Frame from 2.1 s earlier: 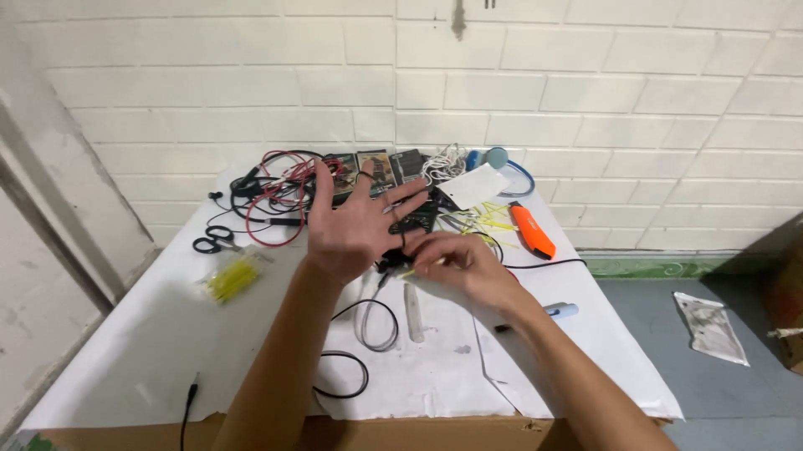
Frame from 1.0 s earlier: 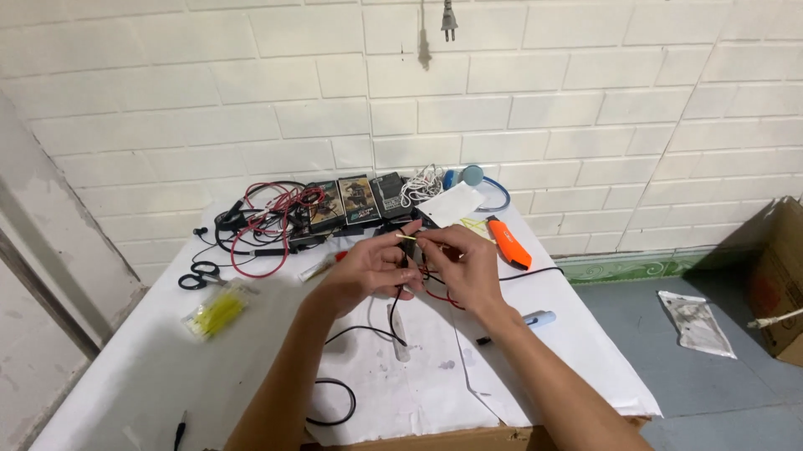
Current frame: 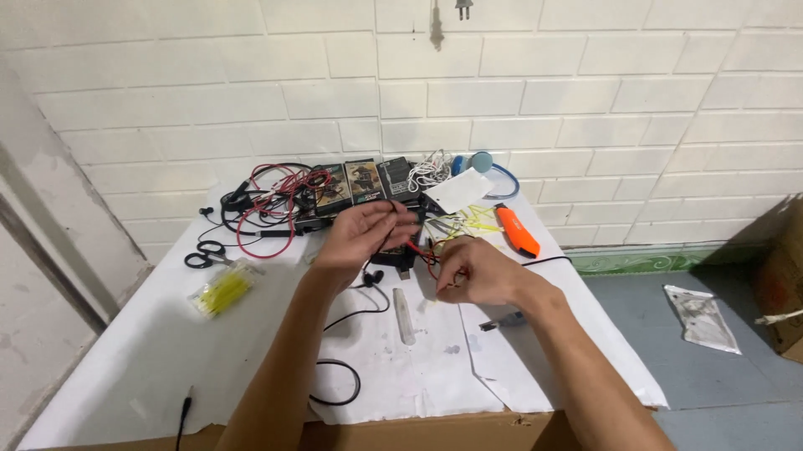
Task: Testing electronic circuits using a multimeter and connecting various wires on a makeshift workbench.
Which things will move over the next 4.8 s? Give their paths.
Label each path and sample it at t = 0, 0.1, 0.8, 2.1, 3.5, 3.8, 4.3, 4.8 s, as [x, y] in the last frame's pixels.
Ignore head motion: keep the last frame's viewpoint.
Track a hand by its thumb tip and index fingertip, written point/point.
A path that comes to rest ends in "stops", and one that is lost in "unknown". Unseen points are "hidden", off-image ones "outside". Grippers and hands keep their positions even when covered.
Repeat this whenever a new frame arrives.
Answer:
black wired earphones: [371, 278] [372, 278] [393, 275] [404, 280] [378, 276] [372, 276] [383, 287] [398, 295]
yellow cotton swab: [442, 296] [452, 324] stops
left hand: [392, 215]/[403, 208] [392, 213]/[397, 206] [418, 228]/[419, 218] [415, 247]/[414, 236] [407, 215]/[420, 249] [402, 218]/[417, 253] [418, 224]/[415, 256] [437, 238]/[423, 252]
right hand: [439, 298]/[442, 294] [436, 286]/[436, 285] [426, 235]/[423, 249] [428, 249]/[436, 269] [427, 223]/[421, 251] [421, 232]/[416, 258] [426, 237]/[422, 262] [437, 252]/[431, 261]

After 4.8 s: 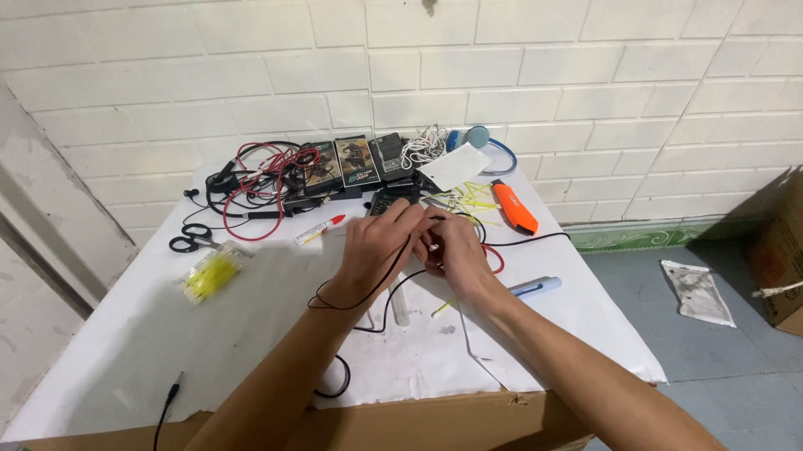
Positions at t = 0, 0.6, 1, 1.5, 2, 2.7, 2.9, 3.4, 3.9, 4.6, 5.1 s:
black wired earphones: [388, 273] [388, 269] [375, 255] [377, 260] [376, 266] [366, 267] [364, 269] [352, 272] [328, 289] [320, 326] [305, 343]
small black plastic cover: hidden hidden hidden hidden hidden hidden hidden [419, 206] [455, 179] [549, 195] [328, 377]
left hand: [428, 213]/[414, 229] [428, 218]/[415, 219] [413, 199]/[409, 222] [406, 222]/[407, 223] [394, 220]/[394, 245] [389, 211]/[388, 234] [389, 205]/[386, 229] [383, 221]/[376, 241] [344, 197]/[343, 215] [321, 429]/[312, 422] outside
right hand: [428, 228]/[422, 238] [424, 223]/[425, 240] [413, 220]/[411, 199] [419, 212]/[414, 206] [419, 223]/[415, 229] [417, 218]/[409, 227] [413, 229]/[408, 225] [424, 205]/[420, 214] [463, 180]/[456, 188] [561, 195]/[548, 198] [323, 377]/[325, 373]

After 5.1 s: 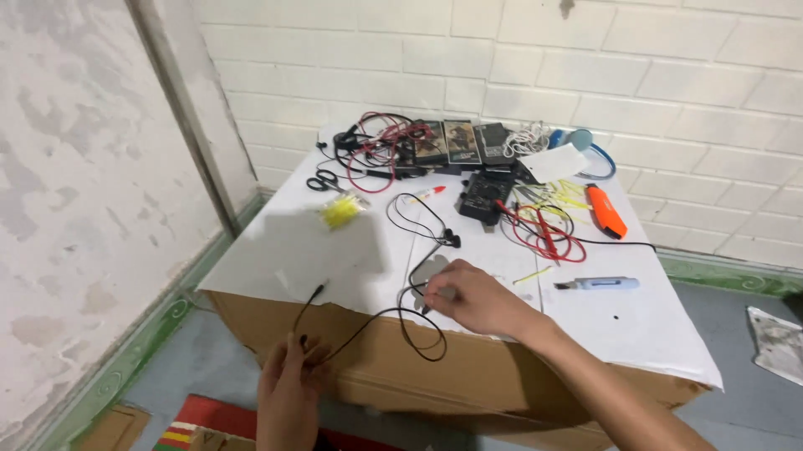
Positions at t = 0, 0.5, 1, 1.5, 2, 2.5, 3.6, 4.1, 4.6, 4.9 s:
black wired earphones: [412, 278] [416, 231] [415, 233] [422, 224] [390, 230] [389, 230] [409, 235] [407, 230] [409, 224] [411, 232]
clear plastic tube: [492, 262] [492, 262] [492, 262] [492, 262] [454, 174] [447, 180] hidden hidden [462, 193] [462, 193]
small black plastic cover: [427, 308] [409, 262] [519, 209] [507, 234] [494, 261] [494, 261] [494, 261] [519, 261] hidden hidden
left hand: [288, 339]/[307, 336] [356, 153]/[354, 158] [481, 179]/[472, 180] [432, 262]/[437, 251] [358, 252]/[361, 229] [358, 248]/[353, 235] [464, 195]/[455, 191] [495, 216]/[505, 213] [516, 277]/[508, 263] [523, 268]/[521, 265]
right hand: [429, 302]/[428, 302] [413, 260]/[410, 260] [534, 214]/[530, 206] [505, 257]/[505, 254] [453, 189]/[450, 184] [447, 193]/[456, 187] [583, 206]/[618, 210] [524, 272]/[521, 258] [551, 195]/[553, 198] [545, 212]/[547, 217]

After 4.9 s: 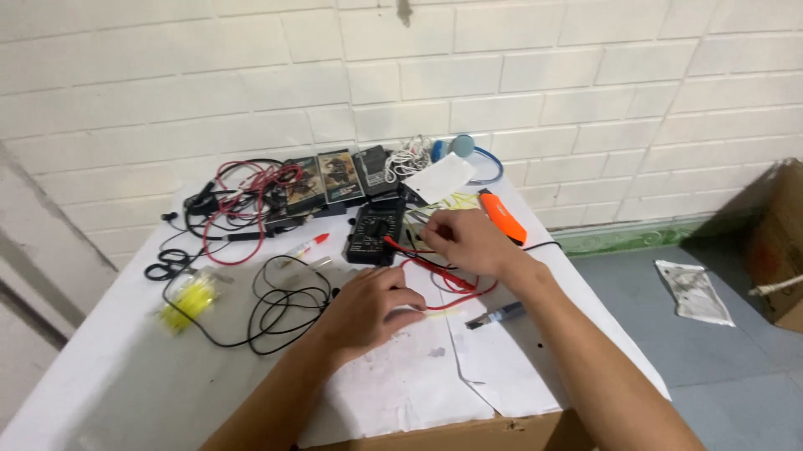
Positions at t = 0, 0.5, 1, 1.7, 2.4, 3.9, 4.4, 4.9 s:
black wired earphones: [276, 311] [253, 312] [249, 314] [257, 306] stops
yellow cotton swab: [439, 312] [396, 284] [397, 286] [398, 290] [391, 236] [381, 256] [382, 247] [376, 249]
left hand: [417, 315]/[414, 311] [373, 287]/[370, 286] [344, 258]/[361, 250] [363, 273]/[383, 262] [354, 258]/[359, 244] [361, 269]/[366, 251] [356, 262]/[362, 243] [349, 258]/[358, 242]
right hand: [426, 241]/[432, 245] [414, 276]/[428, 284] [385, 316]/[413, 322] [406, 283]/[400, 282] [390, 250]/[386, 236] [379, 258]/[376, 251] [390, 250]/[377, 242] [388, 258]/[377, 248]

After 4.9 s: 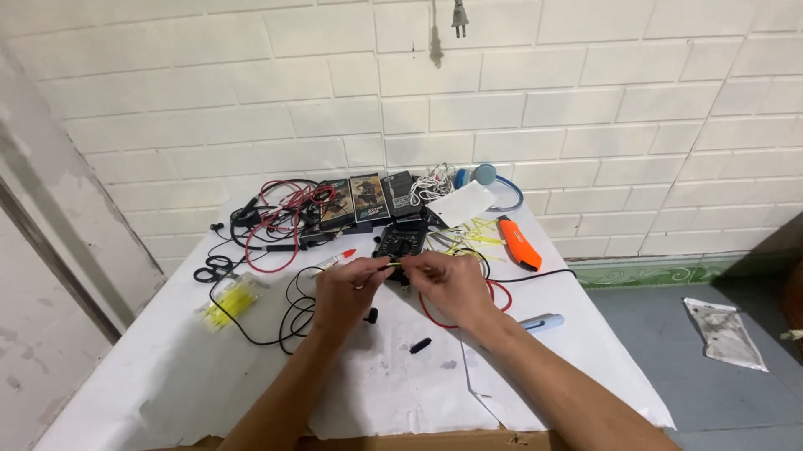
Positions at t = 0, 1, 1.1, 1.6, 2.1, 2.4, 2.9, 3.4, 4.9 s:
yellow cotton swab: [404, 263] [408, 265] [408, 267] [413, 260] [420, 257] [418, 265] [415, 273] [416, 274] [427, 234]
left hand: [379, 271]/[387, 258] [383, 267]/[385, 249] [383, 268]/[389, 250] [384, 269]/[386, 249] [383, 267]/[383, 245] [386, 276]/[393, 248] [384, 272]/[380, 236] [389, 276]/[389, 241] [393, 245]/[405, 239]
right hand: [414, 274]/[404, 264] [414, 272]/[404, 264] [410, 279]/[399, 271] [417, 267]/[413, 261] [421, 262]/[418, 257] [420, 271]/[416, 265] [417, 278]/[413, 270] [408, 277]/[411, 275] [425, 234]/[422, 237]

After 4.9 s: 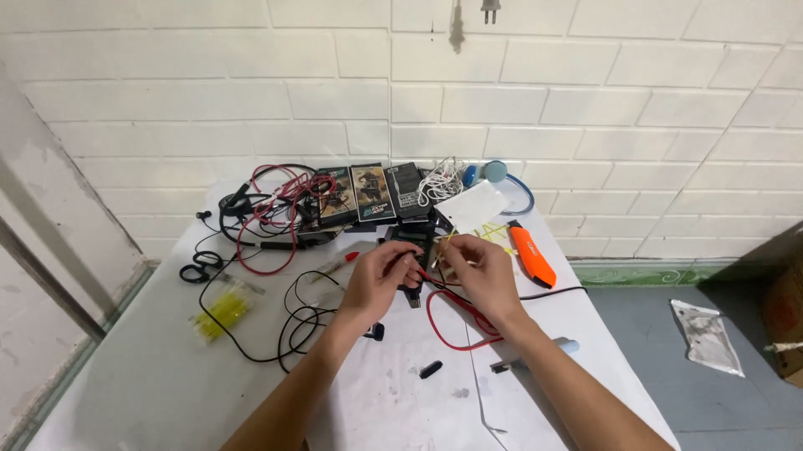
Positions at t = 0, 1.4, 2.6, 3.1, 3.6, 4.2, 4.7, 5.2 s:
yellow cotton swab: [445, 248] [442, 252] [444, 252] [441, 257] [441, 264] [443, 266] stops
left hand: [408, 257]/[420, 249] [387, 246]/[393, 241] [410, 261]/[413, 250] [411, 261]/[415, 255] [417, 268]/[420, 258] stops
right hand: [444, 249]/[439, 250] [445, 257]/[442, 246] [442, 258]/[435, 245] [437, 260]/[435, 251] [442, 260]/[437, 263] [439, 265]/[436, 264] stops

